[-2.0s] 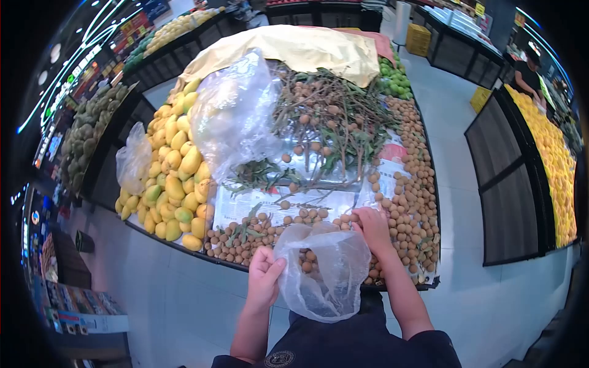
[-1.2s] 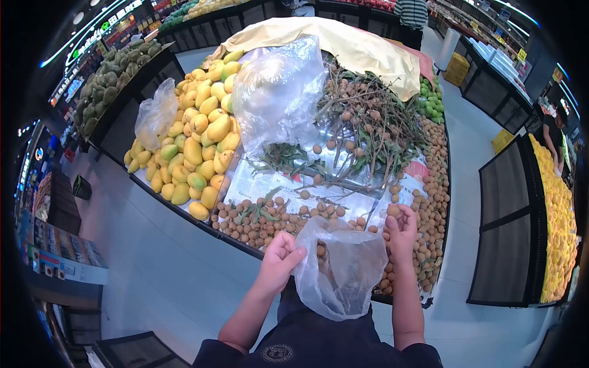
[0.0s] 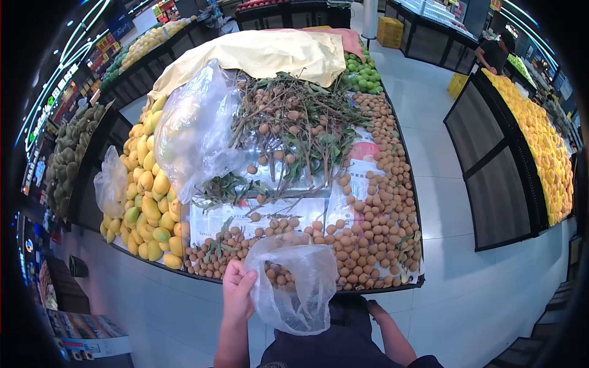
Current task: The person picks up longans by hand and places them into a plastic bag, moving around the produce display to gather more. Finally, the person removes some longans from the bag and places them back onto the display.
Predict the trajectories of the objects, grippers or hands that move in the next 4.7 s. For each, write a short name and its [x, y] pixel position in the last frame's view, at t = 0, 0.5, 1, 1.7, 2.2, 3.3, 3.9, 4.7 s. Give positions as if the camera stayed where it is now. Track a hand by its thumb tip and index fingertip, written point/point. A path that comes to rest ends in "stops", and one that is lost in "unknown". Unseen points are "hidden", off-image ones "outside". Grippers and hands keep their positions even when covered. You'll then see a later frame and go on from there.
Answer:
clear plastic bag with longans: [291, 282] [298, 283] [276, 283] [250, 279] [247, 275] [266, 281] [259, 276] [251, 268]
round brown longan: hidden hidden hidden hidden hidden [334, 212] [245, 264] hidden
left hand: [253, 271]/[244, 273] [256, 277]/[247, 280] [238, 269]/[229, 268] [216, 265]/[210, 261] [214, 261]/[209, 257] [228, 268]/[220, 271] [229, 265]/[221, 266] [218, 254]/[212, 253]
right hand: [364, 304]/[367, 306] [355, 296]/[356, 297] [344, 299]/[341, 302] [318, 308]/[320, 307] [314, 287]/[316, 279] [330, 210]/[333, 212] [245, 289]/[251, 279] [321, 243]/[334, 231]

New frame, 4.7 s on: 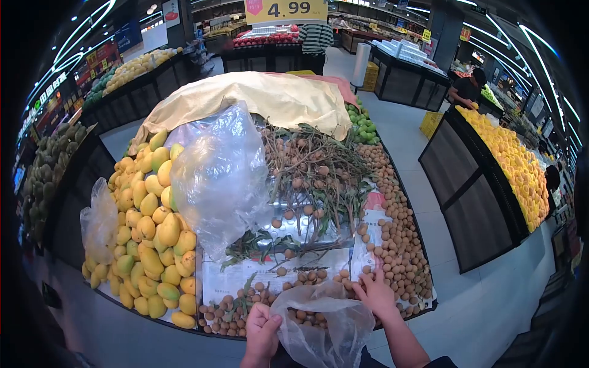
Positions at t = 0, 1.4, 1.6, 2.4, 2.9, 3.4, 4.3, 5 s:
handful of longans: hidden hidden hidden hidden [363, 232] [363, 232] [366, 230] [366, 249]
left hand: [278, 317]/[268, 316] [282, 328]/[272, 326] [274, 329]/[265, 327] outside/[312, 366] [375, 358]/[375, 352] [387, 249]/[385, 237] [387, 237]/[379, 229] [387, 255]/[380, 249]
right hand: [356, 289]/[364, 277] [332, 347]/[331, 333] [387, 300]/[390, 290] [358, 312]/[359, 302] [418, 295]/[418, 291] [431, 287]/[434, 277] [435, 291]/[438, 283] [435, 292]/[439, 284]

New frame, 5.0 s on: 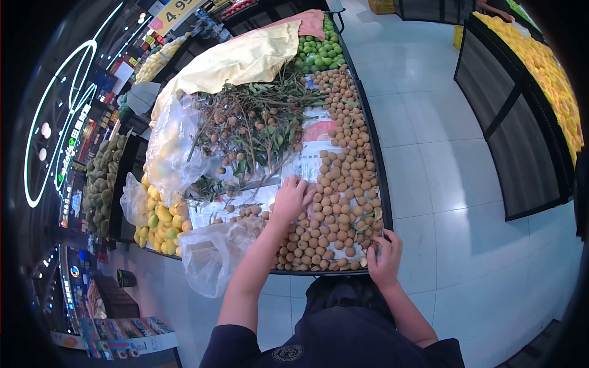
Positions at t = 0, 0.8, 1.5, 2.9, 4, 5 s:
handful of longans: [295, 185] [273, 200] [281, 209] [210, 250] hidden hidden
left hand: [313, 192]/[305, 186] [262, 193]/[273, 190] [290, 217]/[287, 208] [201, 255]/[196, 247] [183, 289]/[184, 289] [199, 272]/[205, 273]
right hand: [372, 250]/[378, 239] [372, 250]/[377, 240] [371, 250]/[376, 240] [273, 252]/[271, 240] [278, 210]/[283, 201] [230, 233]/[229, 221]

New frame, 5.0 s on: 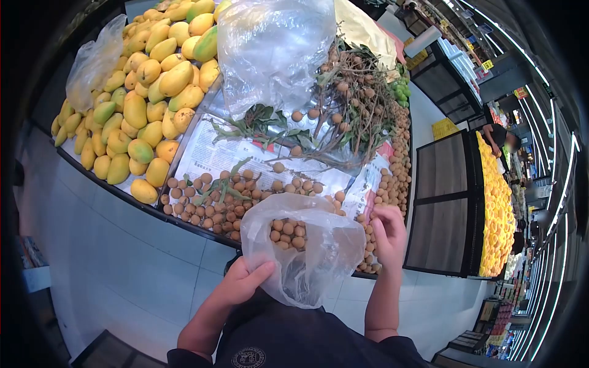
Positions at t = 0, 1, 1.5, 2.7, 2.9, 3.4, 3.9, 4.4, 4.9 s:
clear plastic bag with longans: [302, 247] [302, 253] [305, 254] [297, 244] [297, 242] [300, 236] [408, 287] [371, 324] [385, 339]
round brown longan: hidden [353, 196] [332, 265] hidden hidden hidden hidden hidden hidden
left hand: [269, 266]/[279, 270] [277, 280]/[289, 281] [282, 280]/[292, 281] [284, 268]/[289, 264] [275, 266]/[282, 264] [280, 271]/[285, 264] [243, 269]/[259, 261] [347, 285]/[354, 288] [382, 324]/[376, 325]
right hand: [365, 225]/[369, 211] [339, 200]/[347, 192] [347, 276]/[365, 257] [354, 279]/[368, 255] [348, 270]/[366, 232] [274, 265]/[282, 226] [419, 303]/[406, 296] [415, 315]/[404, 315] [398, 348]/[397, 343]

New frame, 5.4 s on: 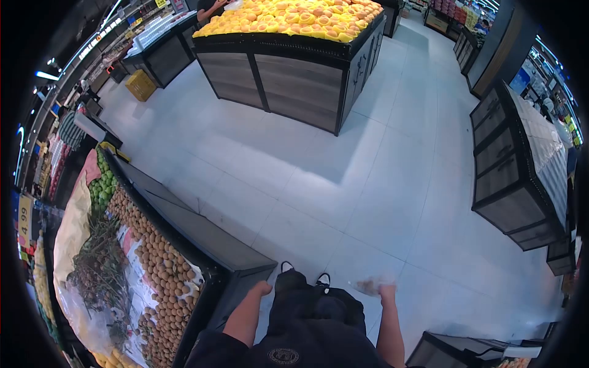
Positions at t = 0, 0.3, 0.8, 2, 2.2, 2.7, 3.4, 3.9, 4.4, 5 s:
clear plastic bag with longans: [372, 287] [379, 308] [341, 210] [260, 135] [226, 145] [113, 182] [107, 233] [108, 224] [111, 219] [106, 215]
left hand: [273, 288]/[268, 287] [278, 270]/[277, 273] [258, 211]/[257, 214] [262, 222]/[269, 225] [288, 233]/[295, 237] [267, 237]/[271, 234] [252, 196]/[254, 194] [173, 212]/[176, 214] [113, 218]/[115, 221] [105, 225]/[109, 221]
right hand: [379, 278]/[381, 276] [375, 304]/[375, 301] [338, 205]/[338, 211] [254, 138]/[251, 139] [217, 140]/[214, 142] [99, 160]/[102, 163] [106, 236]/[103, 244] [112, 207]/[104, 215] [117, 209]/[114, 213] [118, 219]/[114, 220]

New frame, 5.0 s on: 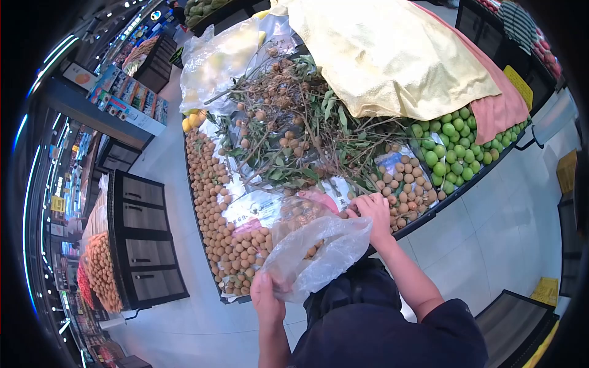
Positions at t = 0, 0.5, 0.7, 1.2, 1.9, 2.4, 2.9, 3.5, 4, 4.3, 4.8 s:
clear plastic bag with longans: [313, 248] [313, 244] [307, 247] [288, 248] [297, 246] [293, 244] [287, 236] [266, 248] [207, 356] outside [204, 350]
round brown longan: hidden [380, 204] [322, 263] hidden hidden hidden hidden hidden hidden hidden hidden
left hand: [260, 274]/[276, 274] [261, 272]/[276, 275] [262, 271]/[277, 275] [236, 281]/[250, 280] [256, 281]/[271, 282] [256, 283]/[269, 283] [291, 301]/[294, 296] [236, 346]/[241, 343] [211, 356]/[212, 348] outside/[213, 367] [218, 349]/[217, 340]
right hand: [351, 214]/[353, 203] [377, 214]/[387, 196] [329, 269]/[328, 256] [354, 218]/[355, 210] [336, 265]/[337, 253] [338, 275]/[342, 225] [291, 254]/[306, 208] [252, 248]/[243, 226] outside/[186, 366] outside [183, 352]/[182, 353]

